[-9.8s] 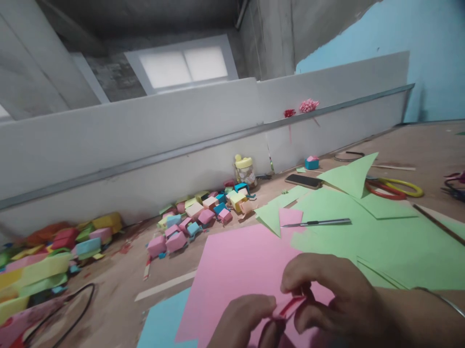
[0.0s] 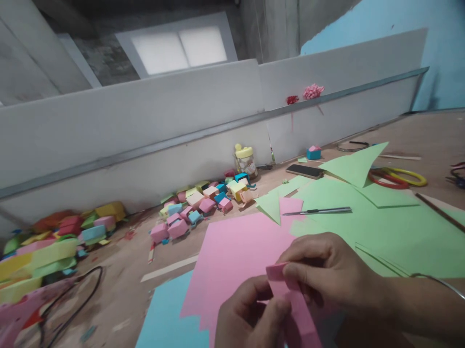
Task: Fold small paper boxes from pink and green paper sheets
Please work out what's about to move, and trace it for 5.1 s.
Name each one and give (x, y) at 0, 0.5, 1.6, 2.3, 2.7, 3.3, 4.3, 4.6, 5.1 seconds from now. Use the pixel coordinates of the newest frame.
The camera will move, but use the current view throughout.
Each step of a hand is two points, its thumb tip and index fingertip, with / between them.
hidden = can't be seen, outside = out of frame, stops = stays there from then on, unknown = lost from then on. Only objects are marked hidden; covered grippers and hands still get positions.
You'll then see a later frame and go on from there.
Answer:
small folded pink paper: (294, 305) (289, 280) (283, 271) (280, 304) (281, 300) (283, 303) (278, 307) (274, 310) (281, 303)
right hand: (282, 271)/(278, 280) (287, 241)/(289, 251) (287, 253)/(293, 266) (291, 282)/(292, 283) (289, 270)/(295, 277) (304, 298)/(312, 306) (304, 311)/(302, 315) outside (318, 344)/(314, 340)

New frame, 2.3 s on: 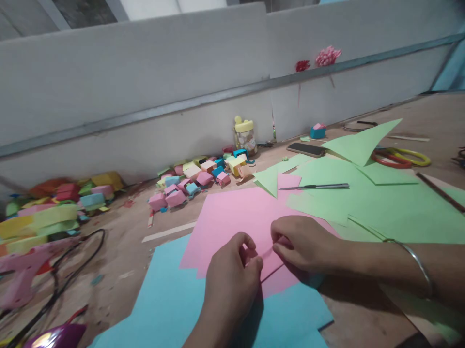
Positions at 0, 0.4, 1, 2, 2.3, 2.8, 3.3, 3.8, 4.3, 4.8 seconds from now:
left hand: (251, 262)/(257, 259) (252, 277)/(263, 282) (250, 285)/(260, 264) (236, 320)/(261, 270) (244, 314)/(265, 268) (248, 314)/(265, 268) (250, 316)/(266, 264) (252, 288)/(266, 287) (253, 266)/(255, 271) (252, 261)/(257, 249)
right hand: (282, 246)/(283, 247) (281, 236)/(285, 243) (293, 259)/(298, 265) (291, 268)/(289, 272) (295, 297)/(293, 299) (301, 293)/(297, 290) (303, 283)/(302, 285) (288, 247)/(289, 250) (284, 239)/(289, 256) (280, 249)/(269, 239)

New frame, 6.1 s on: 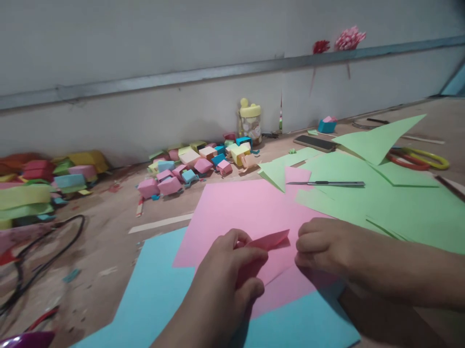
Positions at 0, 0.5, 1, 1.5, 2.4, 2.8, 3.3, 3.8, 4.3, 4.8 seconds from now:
small folded pink paper: (271, 253) (267, 261) (260, 262) (268, 258) (268, 267) (268, 269) (270, 269) (266, 275) (271, 274) (272, 269)
left hand: (252, 282)/(270, 268) (247, 282)/(264, 275) (235, 263)/(261, 241) (246, 262)/(255, 254) (230, 283)/(240, 295) (200, 274)/(216, 278) (248, 273)/(261, 270) (238, 257)/(246, 269) (259, 283)/(249, 266) (251, 276)/(253, 251)
right hand: (314, 269)/(322, 284) (301, 264)/(288, 267) (283, 255)/(270, 248) (288, 253)/(278, 235) (290, 289)/(301, 256) (294, 299)/(300, 258) (296, 279)/(288, 255) (292, 268)/(304, 278) (296, 247)/(297, 252) (291, 235)/(294, 240)

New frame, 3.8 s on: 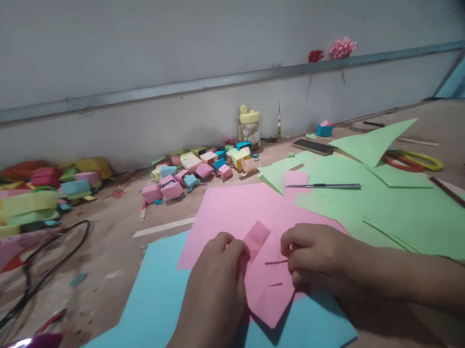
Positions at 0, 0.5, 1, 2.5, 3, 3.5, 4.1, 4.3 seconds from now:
small folded pink paper: (267, 276) (272, 275) (274, 270) (269, 271) (268, 269) (270, 260) (261, 252) (262, 251)
left hand: (240, 258)/(248, 270) (260, 284)/(251, 267) (253, 277)/(254, 252) (242, 294)/(238, 319) (252, 303)/(249, 312) (271, 325)/(265, 311) (240, 265)/(240, 286) (239, 273)/(236, 287)
right hand: (293, 269)/(304, 279) (297, 248)/(297, 253) (292, 237)/(295, 242) (301, 237)/(301, 247) (290, 284)/(289, 281) unknown

